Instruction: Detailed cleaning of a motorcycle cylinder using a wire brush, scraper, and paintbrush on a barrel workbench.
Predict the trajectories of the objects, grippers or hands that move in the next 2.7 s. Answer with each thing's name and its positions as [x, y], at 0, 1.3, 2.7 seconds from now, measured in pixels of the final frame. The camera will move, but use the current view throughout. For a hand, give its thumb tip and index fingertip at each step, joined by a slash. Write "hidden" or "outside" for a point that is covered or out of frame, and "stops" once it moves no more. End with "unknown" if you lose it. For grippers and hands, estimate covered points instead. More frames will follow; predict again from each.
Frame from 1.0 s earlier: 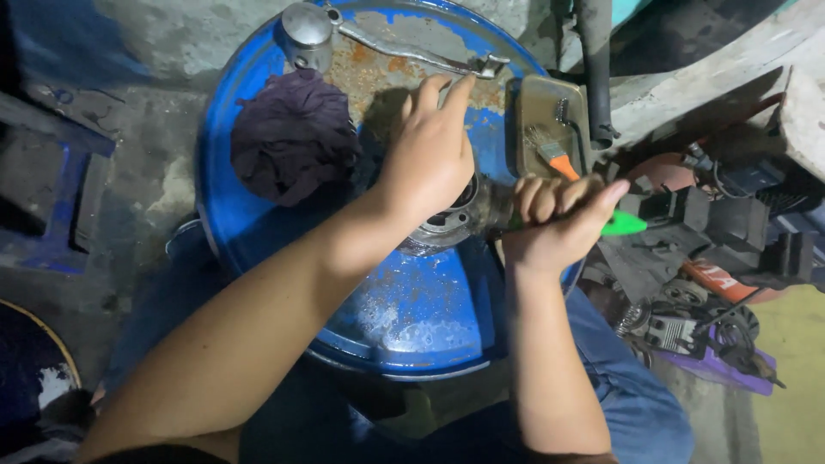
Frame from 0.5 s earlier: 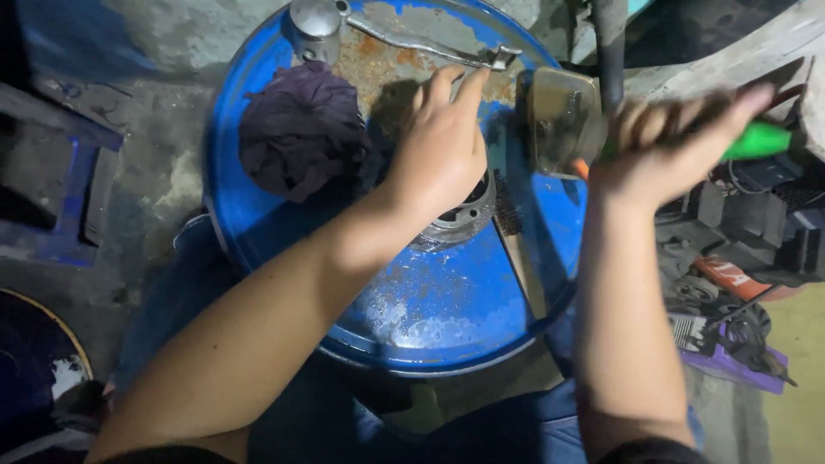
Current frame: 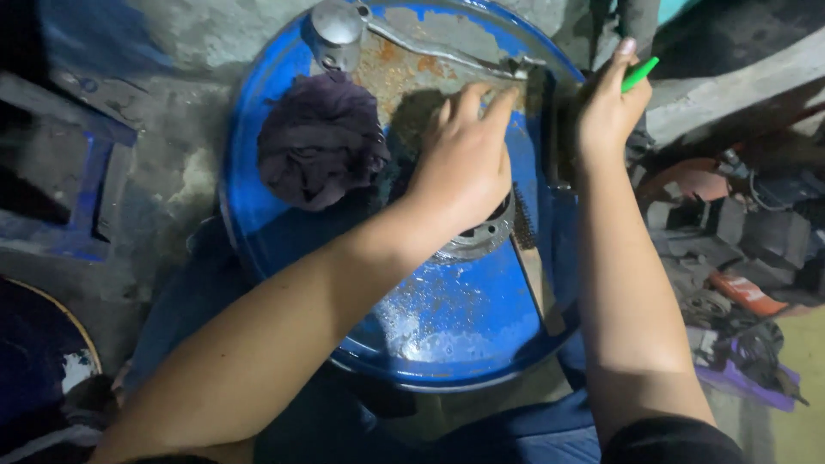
green-handled paintbrush: [610, 98] [679, 162] [589, 315]
right hand: [634, 44]/[610, 84] [745, 120]/[693, 161] [659, 328]/[590, 319]

